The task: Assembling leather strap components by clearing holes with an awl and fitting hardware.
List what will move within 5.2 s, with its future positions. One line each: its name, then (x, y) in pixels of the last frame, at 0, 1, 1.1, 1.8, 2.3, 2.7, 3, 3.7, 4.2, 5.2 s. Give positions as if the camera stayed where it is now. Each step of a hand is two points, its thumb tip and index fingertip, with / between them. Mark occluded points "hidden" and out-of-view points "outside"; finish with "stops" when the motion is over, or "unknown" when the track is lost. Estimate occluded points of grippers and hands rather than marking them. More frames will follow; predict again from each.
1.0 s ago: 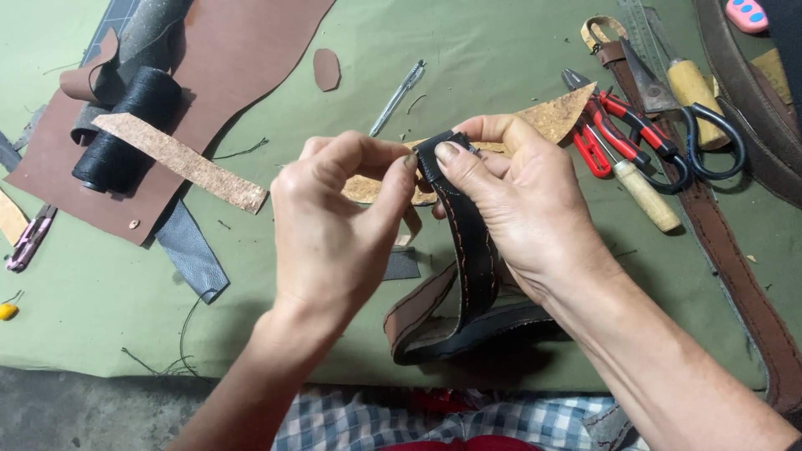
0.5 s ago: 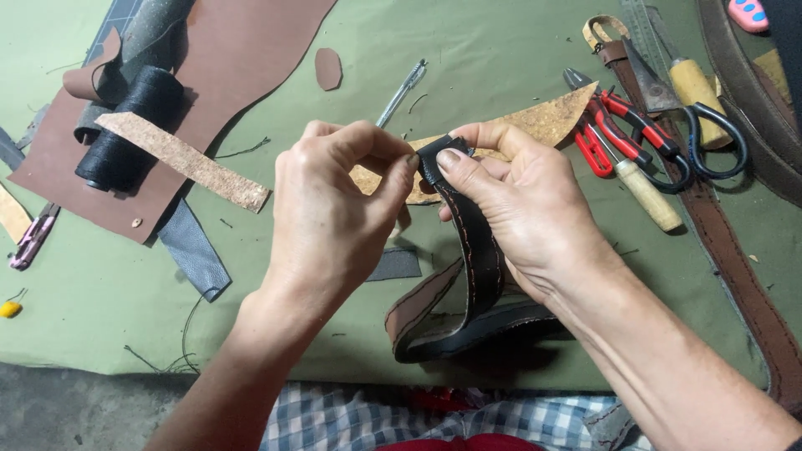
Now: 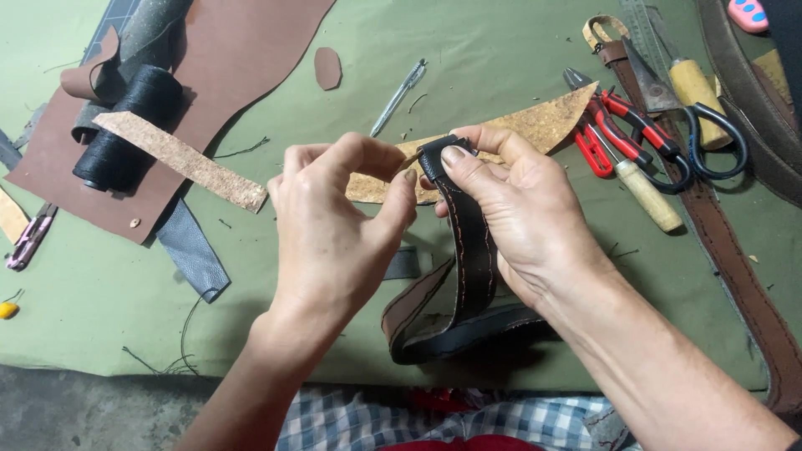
black stitched leather strap: (475, 269) (475, 278) (474, 278) (477, 280) (470, 282) (470, 283) (480, 288) (480, 289) (484, 286) (477, 274)
left hand: (411, 177)/(408, 172) (399, 177)/(386, 196) (402, 174)/(387, 198) (403, 187)/(401, 198) (403, 186)/(394, 196) (414, 198)/(407, 204) (407, 200)/(406, 213) (402, 200)/(387, 216) (406, 200)/(403, 209) (412, 184)/(413, 181)
right hand: (449, 154)/(455, 141) (435, 169)/(437, 158) (436, 169)/(438, 162) (434, 174)/(439, 161) (430, 176)/(443, 160) (436, 179)/(454, 168) (433, 188)/(443, 174) (430, 187)/(435, 173) (438, 182)/(446, 167) (451, 171)/(458, 160)

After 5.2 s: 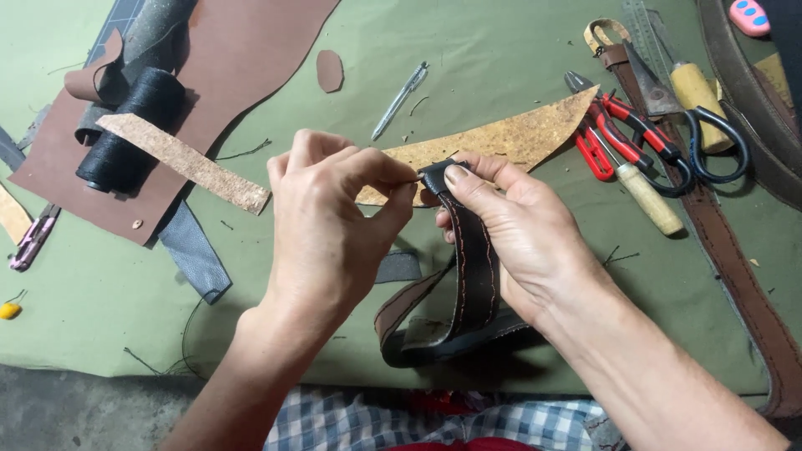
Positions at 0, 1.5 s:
left hand: (412, 188)/(413, 186) (416, 165)/(420, 172)

